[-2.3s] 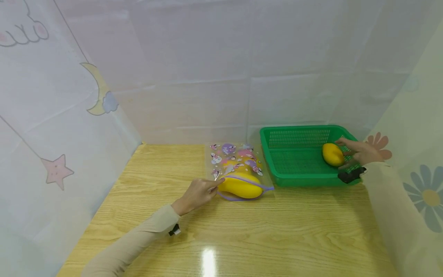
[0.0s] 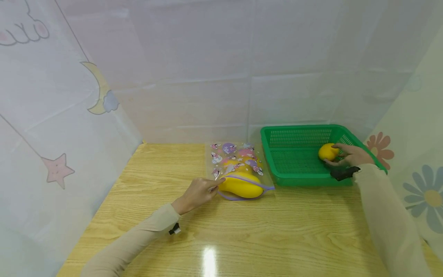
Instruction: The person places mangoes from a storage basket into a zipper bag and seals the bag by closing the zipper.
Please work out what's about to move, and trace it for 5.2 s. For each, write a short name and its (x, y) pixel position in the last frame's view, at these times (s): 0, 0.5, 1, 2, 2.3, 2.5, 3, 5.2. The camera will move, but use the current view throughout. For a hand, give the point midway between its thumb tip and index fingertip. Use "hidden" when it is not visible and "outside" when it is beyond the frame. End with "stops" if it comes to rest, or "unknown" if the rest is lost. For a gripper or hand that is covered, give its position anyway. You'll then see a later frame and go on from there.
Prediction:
yellow mango: hidden hidden (332, 151) (328, 147) (329, 145) (328, 144) (326, 142) (322, 139)

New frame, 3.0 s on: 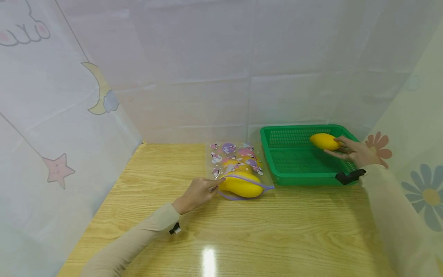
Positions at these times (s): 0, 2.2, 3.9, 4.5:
yellow mango: (325, 142) (321, 139) hidden (314, 139)

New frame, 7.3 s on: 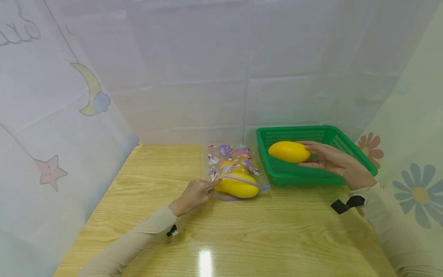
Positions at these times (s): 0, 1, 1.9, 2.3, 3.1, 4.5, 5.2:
yellow mango: (289, 152) (283, 160) (274, 169) (269, 176) (260, 184) (250, 198) (248, 199)
right hand: (308, 146) (301, 155) (292, 164) (285, 171) (277, 178) (265, 193) (263, 194)

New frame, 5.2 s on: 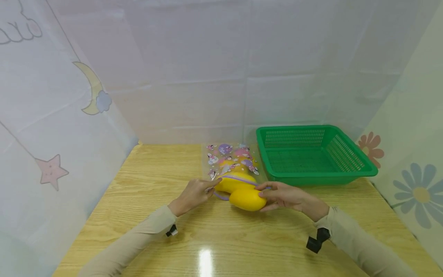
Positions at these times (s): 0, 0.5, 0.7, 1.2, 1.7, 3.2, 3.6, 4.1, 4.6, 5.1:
yellow mango: (248, 199) (246, 198) (245, 197) (241, 194) (239, 191) stops
yellow mango: (238, 182) (239, 181) (239, 180) (241, 180) (241, 178) (243, 175) stops
right hand: (263, 194) (260, 194) (260, 194) (256, 193) (256, 190) (250, 191) (254, 192) (260, 191) (262, 193) (266, 192)

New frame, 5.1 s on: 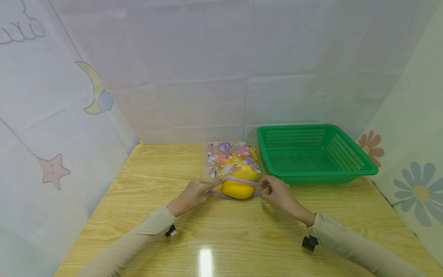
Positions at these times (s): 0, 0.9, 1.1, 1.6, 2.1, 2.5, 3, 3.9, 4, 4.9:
yellow mango: (238, 189) (238, 189) (238, 188) (235, 181) (230, 174) (229, 164) (230, 162) (233, 167) stops
clear cartoon-print zipper bag: (233, 168) (234, 169) (234, 168) (234, 167) (233, 164) (233, 159) stops
yellow mango: (244, 174) (244, 174) (243, 175) (244, 170) (244, 165) (244, 160) (245, 158) hidden hidden hidden
left hand: (223, 189) (221, 189) (221, 189) (216, 180) (210, 170) (207, 166) (206, 166) (203, 167) (203, 168) (203, 163)
right hand: (266, 191) (268, 189) (269, 188) (270, 183) (266, 175) (270, 164) (273, 159) stops

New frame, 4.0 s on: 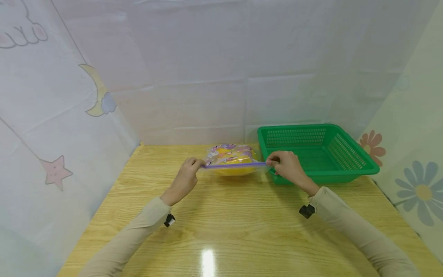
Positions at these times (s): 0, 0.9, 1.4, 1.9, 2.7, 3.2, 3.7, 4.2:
yellow mango: (233, 168) (232, 169) (231, 169) (231, 168) (230, 169) (225, 170) (221, 172) hidden
right hand: (272, 163) (271, 161) (272, 159) (273, 159) (253, 160) (230, 164) (215, 164) (207, 163)

